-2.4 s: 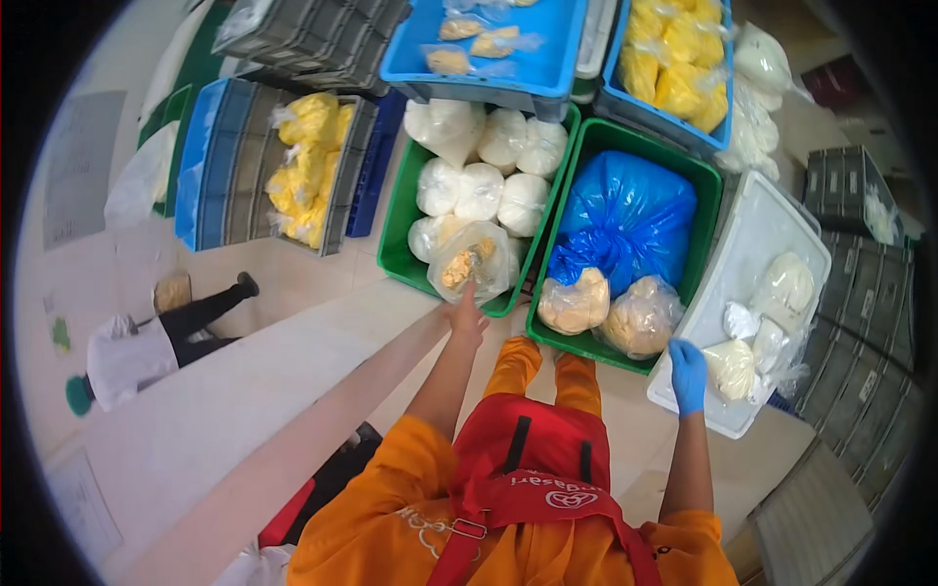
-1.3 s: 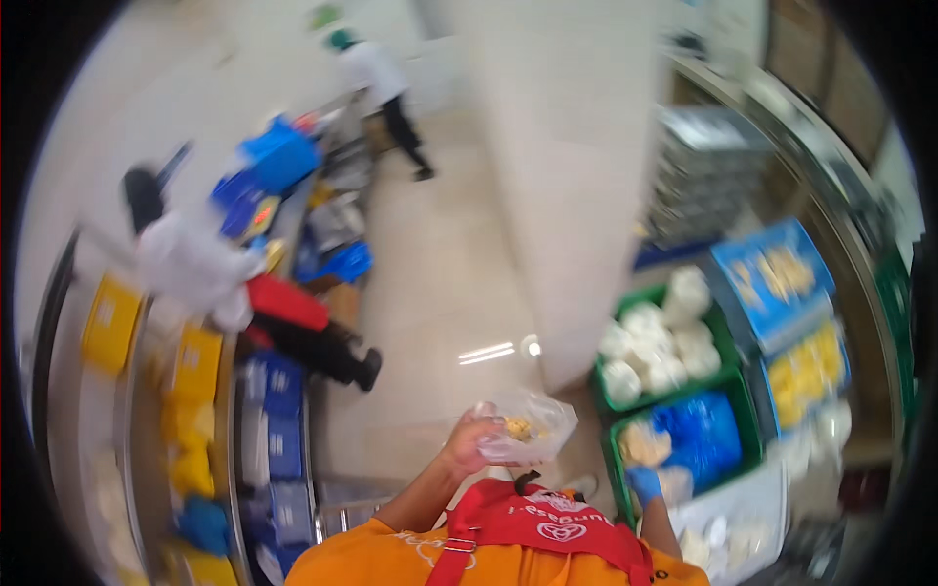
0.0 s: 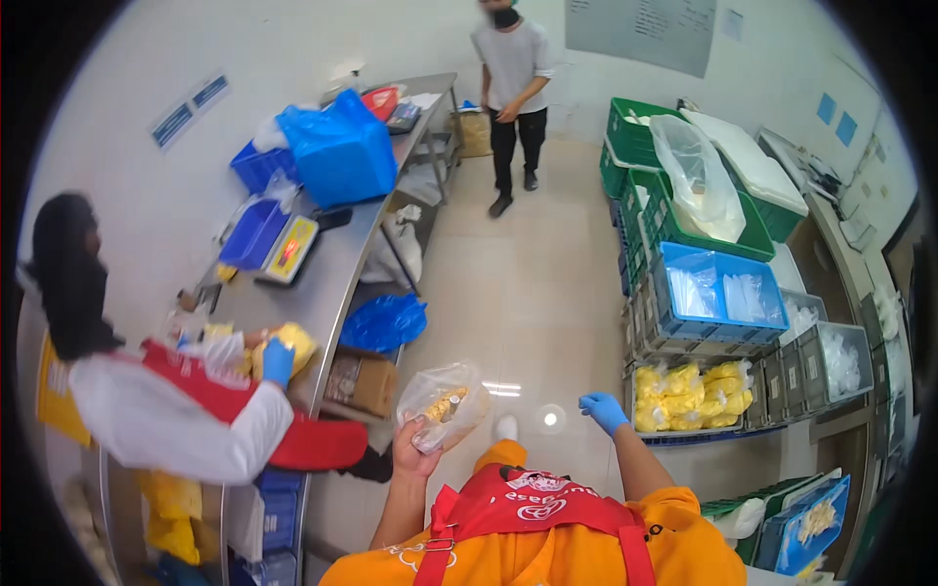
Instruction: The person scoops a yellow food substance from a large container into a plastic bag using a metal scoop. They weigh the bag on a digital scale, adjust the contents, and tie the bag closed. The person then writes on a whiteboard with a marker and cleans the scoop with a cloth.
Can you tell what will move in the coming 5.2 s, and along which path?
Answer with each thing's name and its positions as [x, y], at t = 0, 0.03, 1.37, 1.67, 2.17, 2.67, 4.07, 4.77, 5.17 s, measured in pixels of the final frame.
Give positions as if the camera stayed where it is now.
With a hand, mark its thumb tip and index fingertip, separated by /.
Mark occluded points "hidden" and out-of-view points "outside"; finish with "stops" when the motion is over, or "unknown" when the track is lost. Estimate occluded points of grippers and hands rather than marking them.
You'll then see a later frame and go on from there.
large clear bag of yellow powder: [443, 406] [447, 389] [526, 85] [487, 56] [441, 35] [435, 48] [438, 55] [435, 53] [431, 54]
metal scoop: [446, 404] [447, 393] [528, 116] [486, 81] [435, 44] [431, 68] [441, 69] [453, 59] [445, 53]
left hand: [422, 420]/[425, 398] [425, 404]/[429, 383] [519, 105]/[514, 105] [476, 65]/[473, 66] [433, 42]/[429, 45] [432, 63]/[431, 65] [428, 71]/[432, 75] [420, 67]/[432, 67] [411, 74]/[411, 77]
right hand: [588, 400]/[585, 406] [586, 397]/[583, 403] [620, 199]/[623, 202] [598, 187]/[599, 188] [540, 115]/[541, 117] [449, 55]/[448, 56] [453, 60]/[454, 60] [467, 52]/[465, 53] [459, 47]/[456, 48]

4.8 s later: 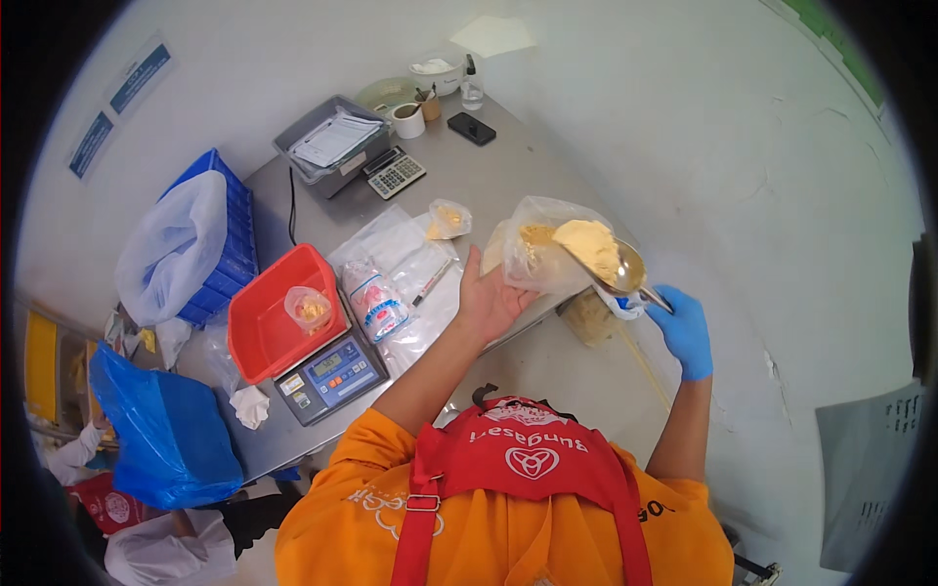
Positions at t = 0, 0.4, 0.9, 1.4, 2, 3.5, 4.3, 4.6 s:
large clear bag of yellow powder: [539, 252] [474, 271] stops
metal scoop: [613, 264] [598, 238] [336, 277] [282, 304] [296, 285] [310, 287] [320, 278] [304, 302]
small clear bag of yellow powder: [308, 308] [308, 308] [310, 307] [287, 315] [287, 322] stops
left hand: [475, 245]/[529, 251] [380, 301]/[390, 293] [296, 309]/[295, 289] [281, 323]/[275, 297] [277, 325]/[268, 304] [273, 319]/[257, 304] [263, 320]/[248, 313] [279, 321]/[276, 325]
right hand: [649, 303]/[647, 293] [639, 283]/[636, 266] [383, 272]/[382, 260] [296, 271]/[297, 268] [326, 256]/[327, 245] [350, 273]/[348, 262] [364, 277]/[361, 264] [345, 288]/[344, 277]

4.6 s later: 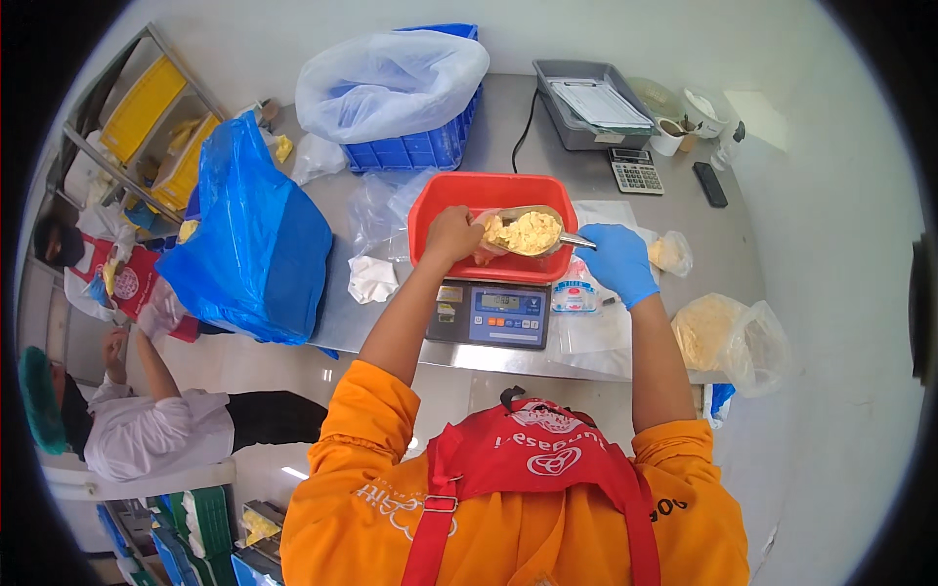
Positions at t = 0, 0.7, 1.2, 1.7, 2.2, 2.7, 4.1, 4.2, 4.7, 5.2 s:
large clear bag of yellow powder: [727, 341] [727, 341] [727, 341] [727, 341] [727, 341] [727, 341] [727, 341] [727, 341] [727, 341] [767, 355]
metal scoop: [529, 231] [589, 230] [619, 252] [750, 313] [755, 345] [792, 341] [789, 360] [779, 357] [757, 323] hidden
small clear bag of yellow powder: [488, 239] [496, 235] [496, 235] [502, 209] [653, 284] [657, 291] [648, 291] stops
left hand: [480, 226]/[469, 227] [455, 209]/[441, 200] [458, 199]/[433, 189] [486, 176]/[492, 189] [650, 253]/[650, 263] [668, 303]/[655, 286] [661, 350]/[658, 347] [675, 364]/[672, 358] [719, 367]/[721, 342] [768, 324]/[763, 322]
right hand: [582, 251]/[584, 239] [640, 270]/[641, 254] [670, 299]/[670, 282] [770, 374]/[774, 361] [786, 361]/[785, 361] [818, 379]/[818, 375] [805, 409]/[811, 397] [804, 396]/[808, 383] [776, 336]/[775, 330] [783, 345]/[787, 324]

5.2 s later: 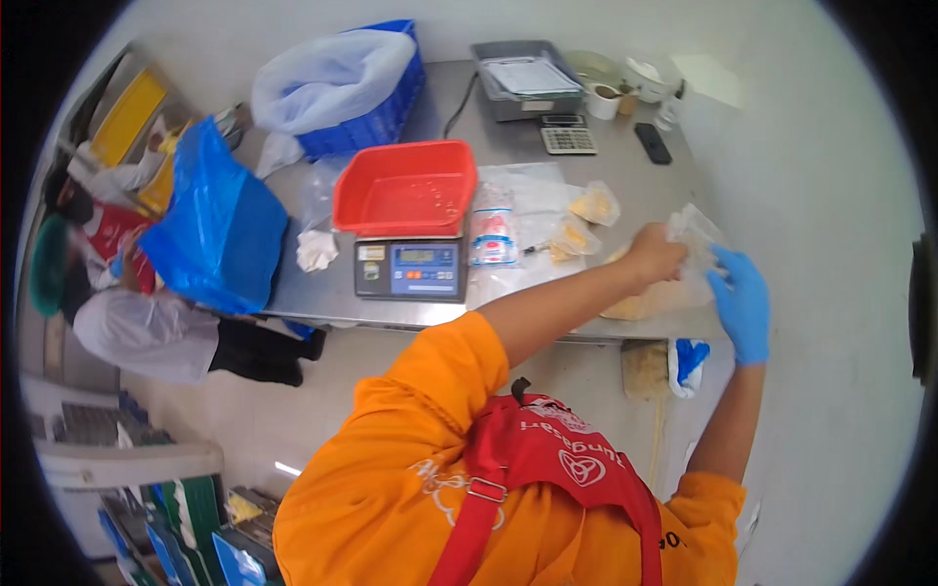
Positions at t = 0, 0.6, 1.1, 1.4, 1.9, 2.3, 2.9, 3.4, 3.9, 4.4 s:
large clear bag of yellow powder: [674, 271] [525, 394] [352, 437] [384, 415] hidden hidden hidden hidden [406, 334] [406, 334]
small clear bag of yellow powder: [572, 239] [572, 239] [572, 239] [572, 239] [572, 239] [572, 239] [563, 236] [461, 371] [447, 491] [432, 535]
left hand: [689, 250]/[685, 250] [529, 274]/[495, 220] [365, 409]/[362, 406] [386, 369]/[384, 366] [400, 322]/[400, 325] [449, 367]/[449, 369] [552, 240]/[553, 240] [438, 385]/[421, 379] [420, 501]/[417, 505] [419, 541]/[389, 537]
right hand: [716, 274]/[718, 251] [697, 341]/[694, 351] [616, 388]/[617, 391] [653, 382]/[652, 383] [633, 378]/[634, 381] [641, 277]/[643, 283] [582, 226]/[579, 226] [468, 344]/[457, 332] [406, 465]/[409, 465] [413, 532]/[415, 519]

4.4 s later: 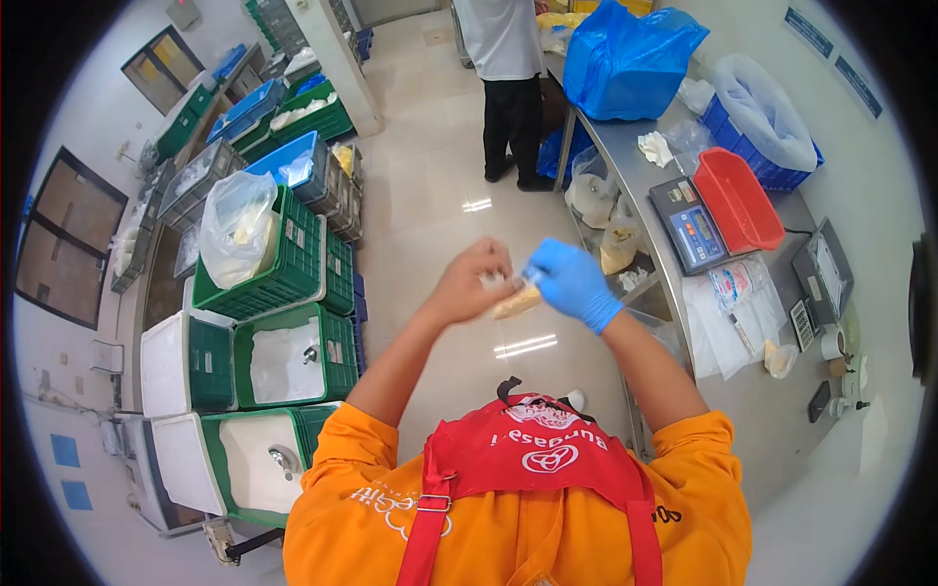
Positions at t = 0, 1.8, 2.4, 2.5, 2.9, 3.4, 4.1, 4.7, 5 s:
small clear bag of yellow powder: [516, 297] [601, 278] [693, 348] [716, 372] [738, 381] stops
small clear bag of yellow powder: [778, 357] [778, 357] [778, 357] [778, 357] [778, 357] [775, 348] [701, 254] [651, 247] [703, 263]
left hand: [512, 284]/[512, 251] [602, 266]/[606, 262] [686, 316]/[693, 321] [703, 358]/[705, 364] [728, 362]/[733, 356] [771, 342]/[766, 337] [677, 228]/[675, 222] [638, 247]/[633, 228] [695, 229]/[698, 202]
right hand: [524, 274]/[536, 274] [598, 277]/[616, 252] [692, 331]/[694, 329] [738, 334]/[737, 338] [789, 372]/[793, 374] [784, 355]/[782, 354] [724, 255]/[727, 246] [648, 265]/[651, 254] [690, 230]/[692, 230]

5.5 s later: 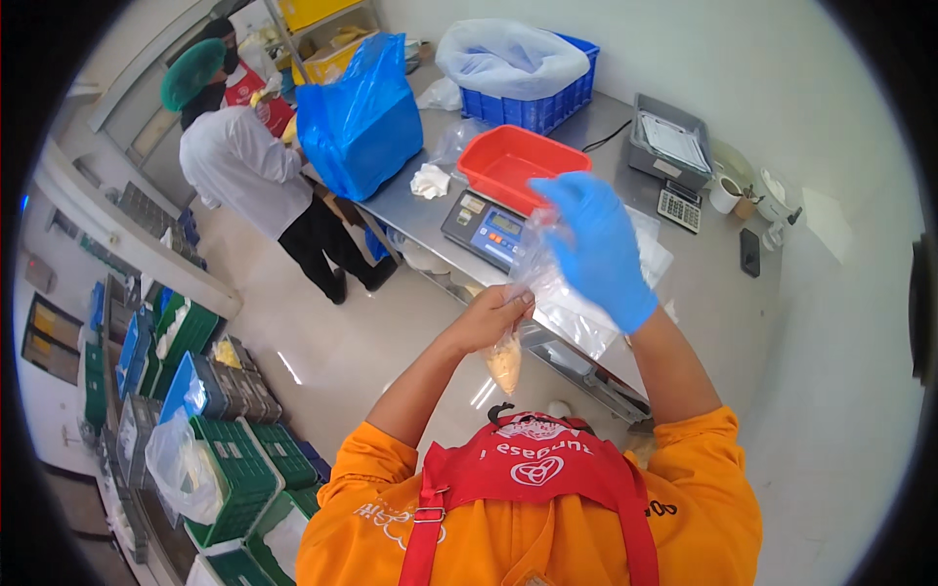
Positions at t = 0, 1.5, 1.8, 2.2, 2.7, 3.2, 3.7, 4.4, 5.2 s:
small clear bag of yellow powder: [509, 334] [675, 265] [690, 267] [693, 293] [679, 321] [660, 313] [660, 313] hidden hidden
white marker pen: hidden [764, 197] [764, 197] [764, 197] [764, 197] [762, 197] [753, 244] outside outside
black marker cap: hidden hidden hidden hidden hidden hidden [712, 254] [607, 579] outside
left hand: [532, 295]/[528, 314] [669, 267]/[680, 259] [688, 269]/[692, 270] [694, 266]/[699, 270] [683, 297]/[673, 307] [597, 262]/[595, 257] [656, 266]/[656, 240] [613, 578]/[600, 561] outside
right hand: [541, 230]/[537, 208] [684, 262]/[690, 250] [703, 270]/[708, 261] [705, 281]/[706, 277] [724, 244]/[720, 244] [750, 202]/[752, 202] [762, 257]/[758, 254] outside outside

